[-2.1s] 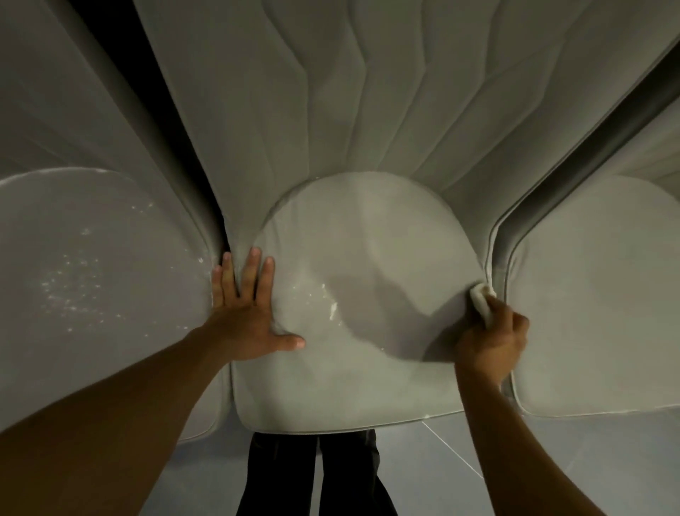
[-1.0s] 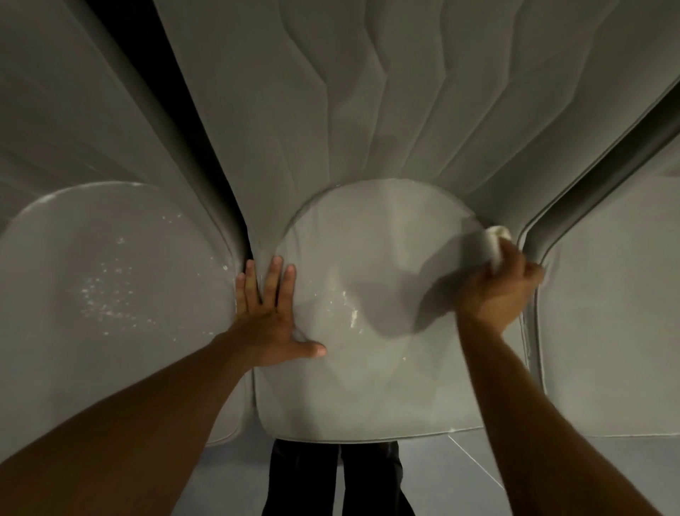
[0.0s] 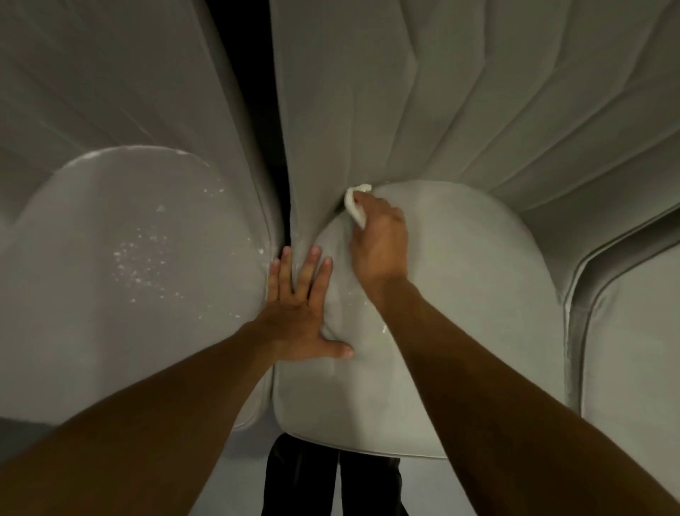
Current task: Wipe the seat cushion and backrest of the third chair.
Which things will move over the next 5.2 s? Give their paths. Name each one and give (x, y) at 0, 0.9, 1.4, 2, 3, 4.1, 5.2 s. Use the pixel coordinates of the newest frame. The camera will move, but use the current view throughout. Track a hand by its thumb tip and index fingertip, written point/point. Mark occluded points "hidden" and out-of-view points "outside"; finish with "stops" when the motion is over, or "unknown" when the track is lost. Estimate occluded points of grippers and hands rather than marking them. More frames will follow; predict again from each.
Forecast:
pale yellow cleaning cloth: (355, 204) (349, 260) (342, 253) (358, 225) (363, 222) (330, 291) (334, 343)
left hand: (354, 351)/(324, 255) (352, 351)/(320, 256) (350, 346)/(303, 264) (351, 354)/(299, 265) (349, 356)/(306, 271) (323, 324)/(300, 269) (282, 302)/(297, 281)
right hand: (366, 228)/(359, 197) (380, 274)/(352, 256) (363, 276)/(340, 250) (367, 239)/(355, 219) (370, 231)/(355, 219) (348, 296)/(325, 292) (342, 346)/(324, 312)

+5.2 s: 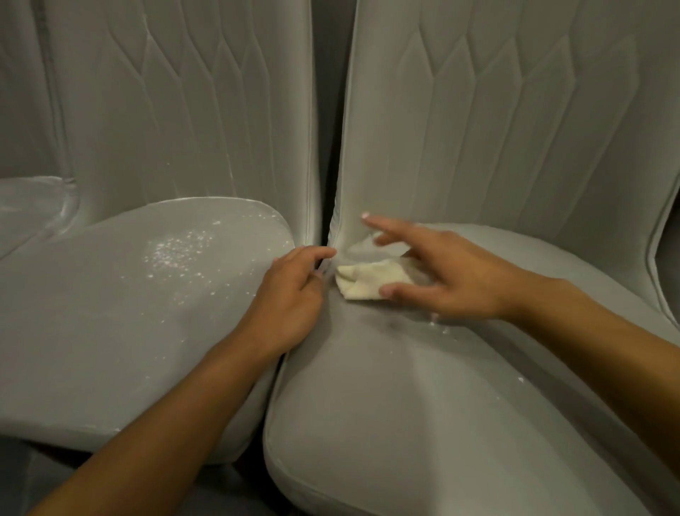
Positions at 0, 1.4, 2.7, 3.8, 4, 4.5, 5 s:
pale yellow cleaning cloth: (372, 280) (494, 323) (464, 222) (419, 244) (532, 311) (553, 348) (530, 326)
left hand: (312, 271)/(333, 249) (499, 327)/(503, 315) (458, 229)/(468, 219) (415, 247)/(428, 236) (513, 312)/(534, 309) (547, 357)/(566, 347) (529, 338)/(549, 331)
right hand: (382, 286)/(365, 217) (505, 279)/(488, 252) (506, 280)/(492, 254) (516, 274)/(493, 257) (532, 265)/(507, 255) (519, 271)/(504, 257) (515, 291)/(499, 262)

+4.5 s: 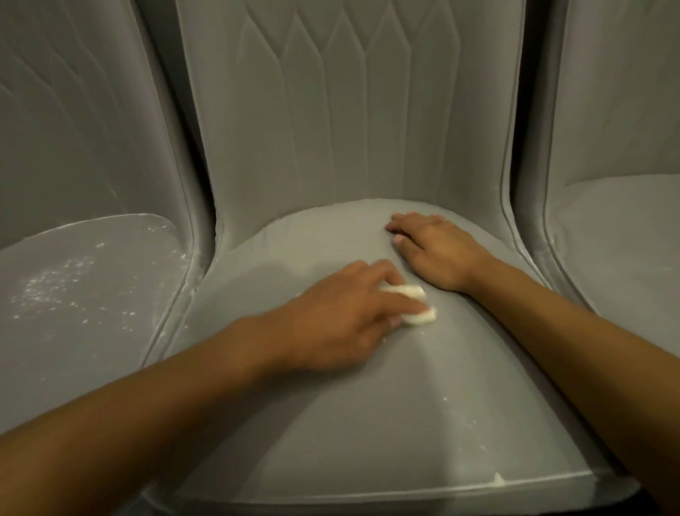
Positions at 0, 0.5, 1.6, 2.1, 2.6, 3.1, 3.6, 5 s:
pale yellow cleaning cloth: (411, 304) (394, 287) (500, 316) (549, 389) (634, 399) (320, 248) (485, 376) (483, 419)
left hand: (402, 314)/(426, 300) (390, 299)/(414, 289) (506, 330)/(525, 319) (536, 398)/(580, 403) (619, 413)/(663, 411) (322, 254)/(334, 238) (482, 407)/(517, 379) (452, 439)/(493, 435)
right hand: (396, 237)/(387, 225) (388, 257)/(380, 232) (417, 268)/(399, 242) (423, 260)/(400, 245) (431, 225)/(409, 248) (425, 242)/(409, 243) (421, 248)/(407, 242) (420, 250)/(409, 241)

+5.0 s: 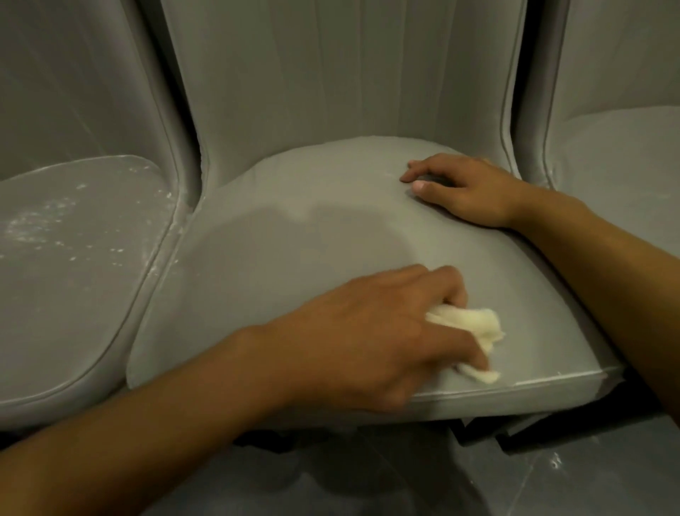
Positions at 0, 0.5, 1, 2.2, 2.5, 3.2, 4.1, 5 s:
pale yellow cleaning cloth: (470, 332) (430, 366) (394, 333) (613, 332) (524, 352) (287, 365) (107, 299) (212, 278)
left hand: (440, 350)/(479, 345) (416, 383)/(443, 381) (379, 373)/(414, 350) (592, 355)/(614, 348) (488, 384)/(527, 378) (278, 382)/(306, 391) (96, 323)/(137, 311) (207, 290)/(235, 276)
right hand: (415, 183)/(404, 175) (415, 182)/(403, 177) (414, 185)/(403, 176) (415, 189)/(403, 180) (415, 192)/(402, 180) (415, 190)/(401, 182) (273, 210)/(265, 200) (277, 194)/(275, 191)

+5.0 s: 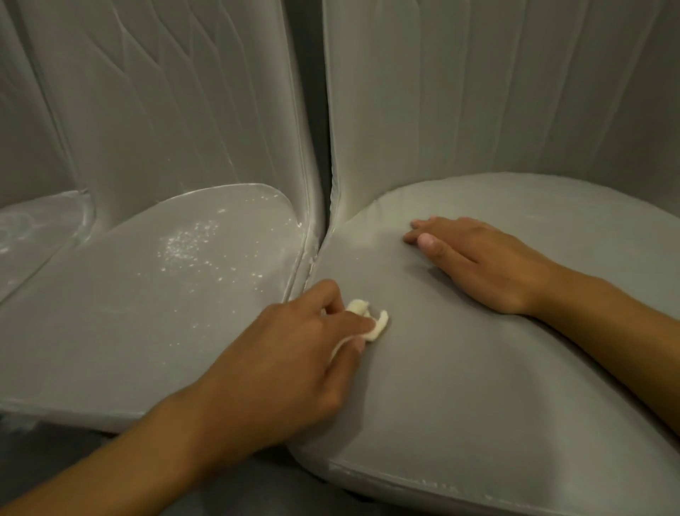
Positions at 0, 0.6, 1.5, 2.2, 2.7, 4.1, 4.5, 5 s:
pale yellow cleaning cloth: (363, 321) (381, 327) (465, 305) (417, 210) (577, 246) outside (534, 277) (421, 224)
left hand: (364, 337)/(381, 321) (379, 348)/(397, 328) (450, 334)/(487, 307) (418, 219)/(420, 207) (547, 258)/(568, 250) outside (530, 294)/(547, 270) (426, 227)/(424, 214)
right hand: (427, 237)/(407, 228) (429, 236)/(409, 228) (435, 221)/(424, 240) (441, 247)/(438, 227) (627, 214)/(592, 193) (606, 210)/(589, 211) stops

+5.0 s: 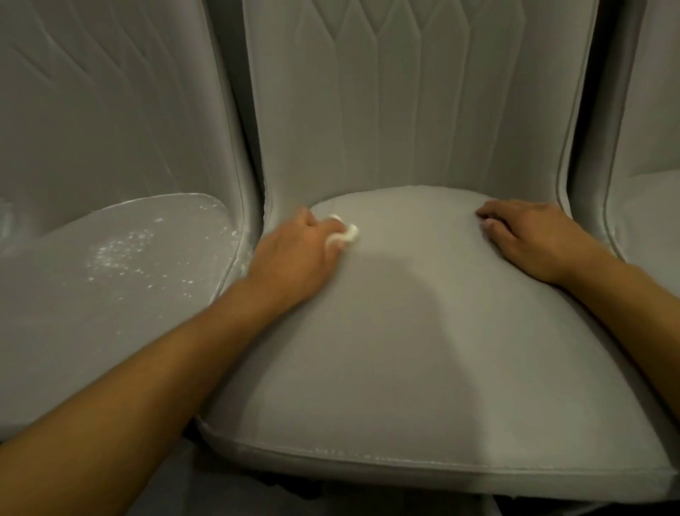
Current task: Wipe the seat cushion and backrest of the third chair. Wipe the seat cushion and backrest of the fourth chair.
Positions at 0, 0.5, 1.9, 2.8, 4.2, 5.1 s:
pale yellow cleaning cloth: (341, 231) (371, 318) (318, 312) outside outside outside
left hand: (343, 234)/(345, 222) (370, 339)/(386, 309) (343, 300)/(327, 252) outside outside outside
right hand: (488, 221)/(480, 215) (486, 223)/(480, 217) (475, 223)/(479, 220) outside outside outside

